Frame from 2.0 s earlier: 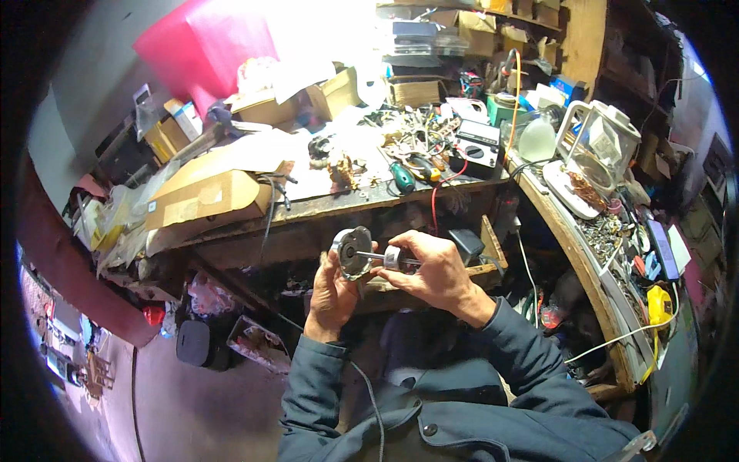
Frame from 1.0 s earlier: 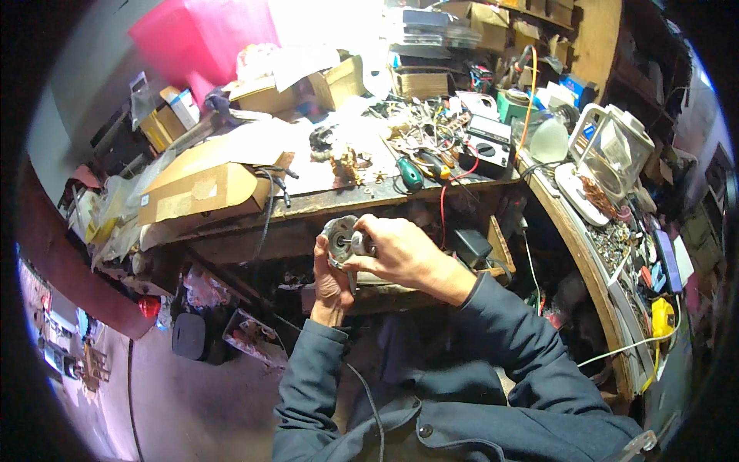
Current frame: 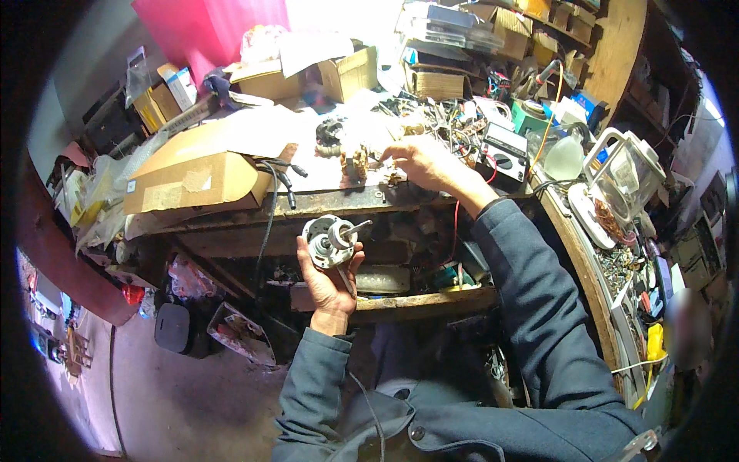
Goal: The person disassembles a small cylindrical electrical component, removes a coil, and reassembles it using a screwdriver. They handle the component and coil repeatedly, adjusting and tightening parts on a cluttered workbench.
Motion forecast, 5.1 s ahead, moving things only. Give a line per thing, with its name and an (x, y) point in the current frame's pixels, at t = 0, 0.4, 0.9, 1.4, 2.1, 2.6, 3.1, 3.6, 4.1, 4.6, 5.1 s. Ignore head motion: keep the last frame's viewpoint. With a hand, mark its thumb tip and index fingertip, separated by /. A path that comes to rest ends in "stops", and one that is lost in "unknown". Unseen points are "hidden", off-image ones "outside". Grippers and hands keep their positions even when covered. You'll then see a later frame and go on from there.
right hand: (398, 163)/(386, 158) (378, 172)/(380, 172) (370, 167)/(374, 162) (371, 169)/(371, 162) (376, 185)/(376, 177) (377, 193)/(377, 183) (380, 191)/(379, 181) (395, 170)/(395, 163) (396, 177)/(390, 174) (398, 184)/(395, 178) (392, 173)/(390, 170)

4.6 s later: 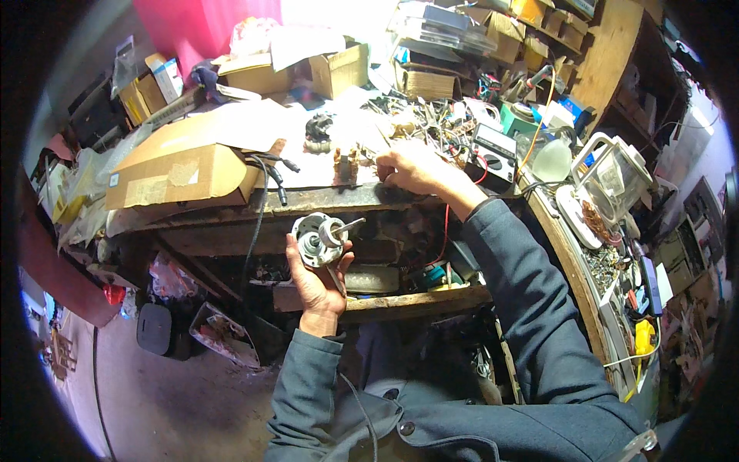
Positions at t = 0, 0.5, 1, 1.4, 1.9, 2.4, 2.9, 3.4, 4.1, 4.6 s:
right hand: (389, 182)/(386, 176) (383, 171)/(382, 168) (380, 179)/(380, 170) (384, 186)/(381, 181) (391, 192)/(386, 183) (382, 173)/(382, 169) (379, 174)/(374, 172) (445, 127)/(441, 123) (634, 176)/(634, 171) (607, 190)/(609, 182)

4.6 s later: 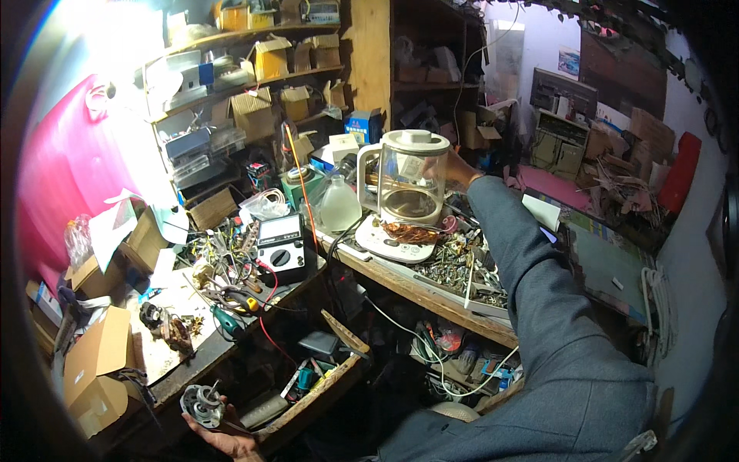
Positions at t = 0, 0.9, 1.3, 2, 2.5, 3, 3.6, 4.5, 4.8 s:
tuft of copper wire scraps: (194, 325) (194, 325) (194, 325) (194, 325) (198, 326) (208, 310) (198, 283) (236, 246) (246, 212)
right hand: (426, 176)/(423, 167) (425, 180)/(421, 173) (432, 157)/(431, 154) (237, 237)/(233, 235) (206, 327)/(197, 327) (207, 308)/(202, 304) (205, 273)/(204, 271) (248, 249)/(246, 246) (240, 254)/(239, 251)

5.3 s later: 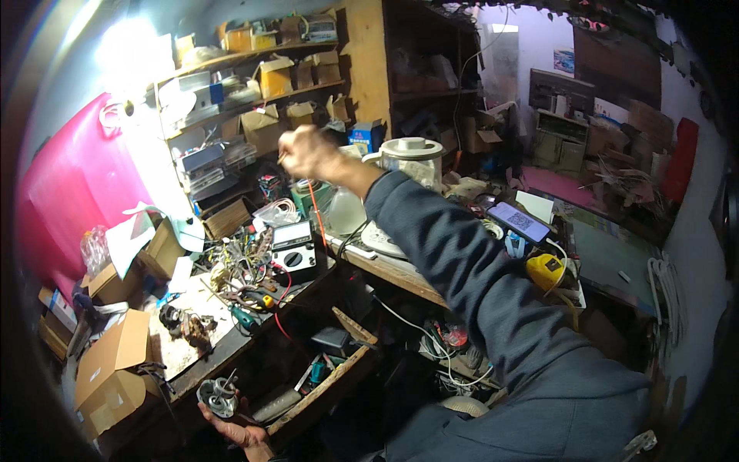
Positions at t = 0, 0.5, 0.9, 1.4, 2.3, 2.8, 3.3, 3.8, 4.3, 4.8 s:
silver motor end cap: (215, 401) (219, 404) (220, 402) (225, 402) (227, 396) (222, 395) (222, 400) (222, 400) (229, 393) (232, 390)
motor rotor with shaft: (224, 389) (227, 391) (228, 389) (234, 387) (235, 382) (229, 382) (227, 385) (227, 386) (239, 381) (241, 383)
left hand: (200, 406)/(201, 390) (203, 407)/(205, 391) (203, 406)/(209, 391) (208, 406)/(219, 388) (208, 403)/(219, 386) (202, 401)/(210, 385) (201, 405)/(219, 385) (202, 403)/(221, 384) (208, 395)/(227, 379) (212, 394)/(228, 378)
right hand: (287, 156)/(289, 154) (436, 135)/(438, 134) (423, 158)/(426, 156) (448, 136)/(443, 131) (237, 298)/(240, 295) (215, 319)/(216, 315) (412, 248)/(407, 248) (444, 233)/(443, 231) (311, 361)/(304, 349) (254, 395)/(237, 367)

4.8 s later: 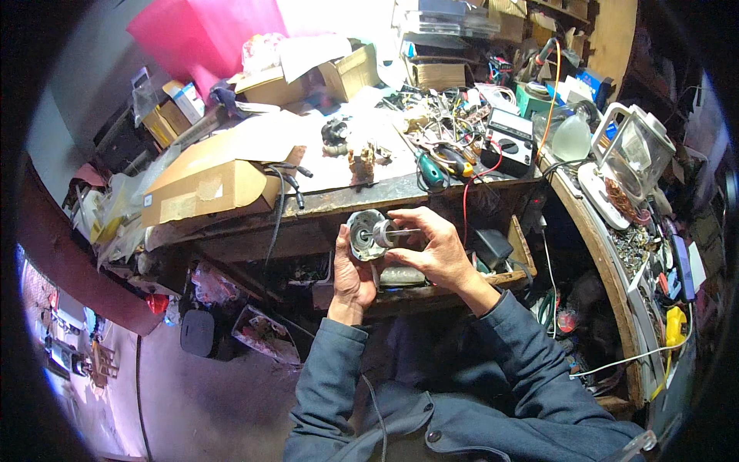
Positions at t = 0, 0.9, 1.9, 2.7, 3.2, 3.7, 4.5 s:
silver motor end cap: (364, 234) (359, 238) (353, 236) (348, 238) (351, 237) (352, 236) (346, 235)
motor rotor with shaft: (386, 233) (380, 232) (363, 235) (356, 232) (355, 230) (357, 229) (326, 249)
stator with copper coils: (361, 163) (361, 163) (361, 163) (361, 163) (365, 155) (388, 206) (374, 233)
left hand: (340, 228)/(366, 221) (336, 231)/(368, 223) (325, 233)/(359, 222) (315, 237)/(355, 219) (318, 235)/(357, 217) (326, 233)/(356, 220) (338, 245)/(362, 217)
right hand: (390, 253)/(393, 214) (386, 248)/(388, 218) (369, 252)/(369, 223) (376, 186)/(382, 149) (358, 175)/(366, 137) (391, 221)/(383, 186) (380, 256)/(382, 180)

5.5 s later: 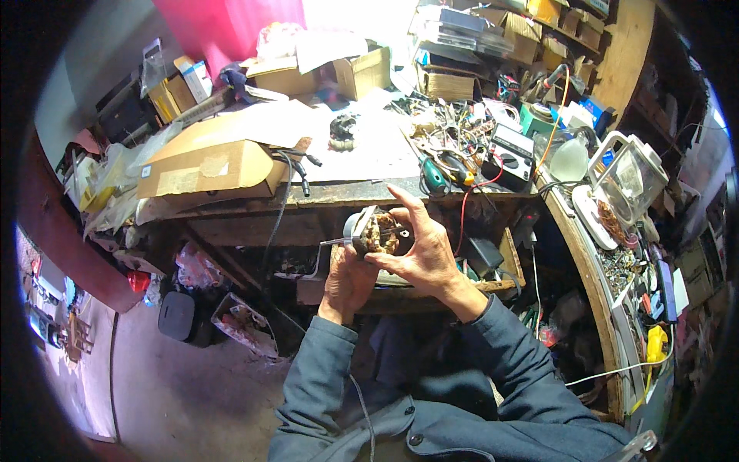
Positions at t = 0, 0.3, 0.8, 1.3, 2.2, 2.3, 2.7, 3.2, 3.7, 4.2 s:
silver motor end cap: (352, 231) (350, 231) (341, 230) (330, 235) (333, 240) (331, 240) (330, 239) (323, 232) (328, 238) (324, 242)
motor rotor with shaft: (331, 241) (331, 240) (329, 242) (353, 228) (356, 230) (355, 231) (354, 232) (346, 233) stops
stator with copper coils: (379, 231) (377, 233) (367, 234) (353, 228) (354, 230) (354, 230) (353, 232) (345, 233) stops
left hand: (346, 246)/(369, 219) (344, 247)/(371, 219) (330, 245)/(364, 221) (309, 229)/(350, 212) (314, 224)/(358, 212) (314, 224)/(359, 211) (312, 227)/(357, 213) (309, 228)/(355, 211) (309, 231)/(354, 215) (303, 237)/(351, 223)
right hand: (372, 258)/(396, 186) (371, 258)/(394, 187) (361, 260)/(380, 189) (382, 258)/(380, 187) (369, 251)/(365, 181) (368, 252)/(364, 182) (365, 253)/(362, 189) (364, 255)/(356, 193) (368, 258)/(362, 193) (364, 174)/(366, 134)

